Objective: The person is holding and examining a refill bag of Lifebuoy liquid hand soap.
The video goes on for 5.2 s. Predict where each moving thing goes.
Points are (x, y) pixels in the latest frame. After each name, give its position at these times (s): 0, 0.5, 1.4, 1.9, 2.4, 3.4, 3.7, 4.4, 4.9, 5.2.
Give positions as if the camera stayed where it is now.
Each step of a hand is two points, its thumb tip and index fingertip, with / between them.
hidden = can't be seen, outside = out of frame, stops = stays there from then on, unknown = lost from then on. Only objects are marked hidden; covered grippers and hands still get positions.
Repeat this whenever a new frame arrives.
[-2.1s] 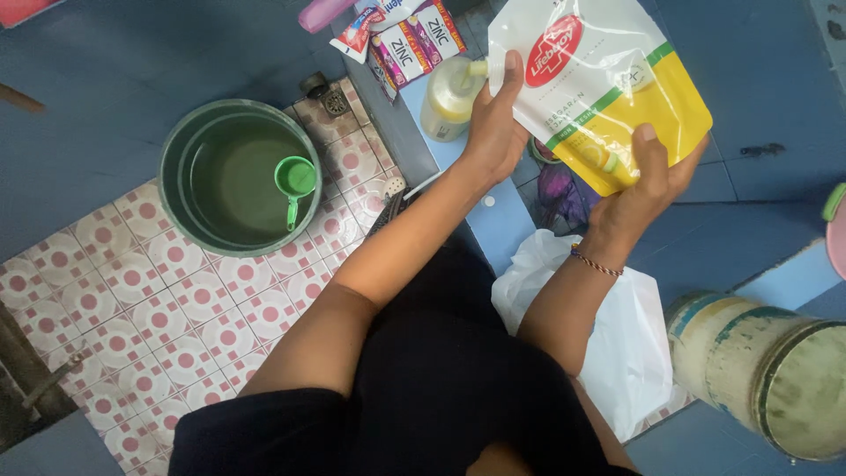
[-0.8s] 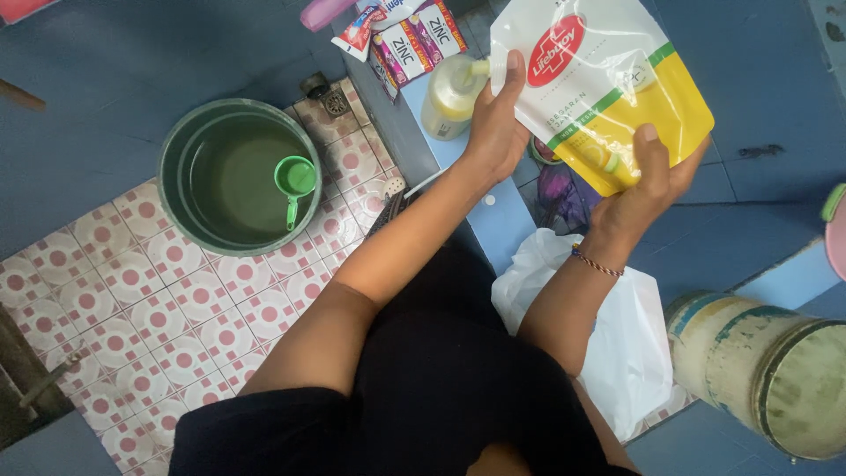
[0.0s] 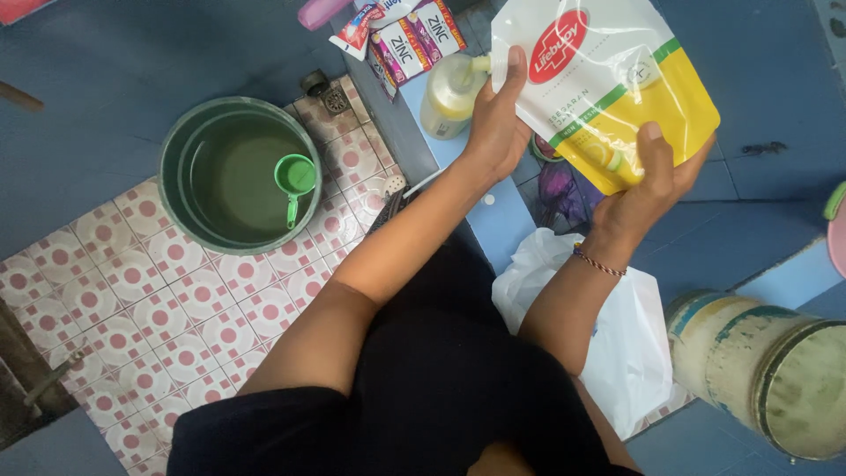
white and yellow Lifebuoy soap refill pouch: (603, 74) (609, 73) (606, 77) (605, 77) (607, 78) (585, 91) (595, 84) (603, 80) stops
right hand: (651, 130)/(690, 100) (657, 130)/(698, 101) (651, 133)/(691, 103) (652, 132)/(692, 101) (654, 133)/(692, 101) (636, 137)/(656, 112) (645, 135)/(671, 107) (648, 133)/(688, 105) stops

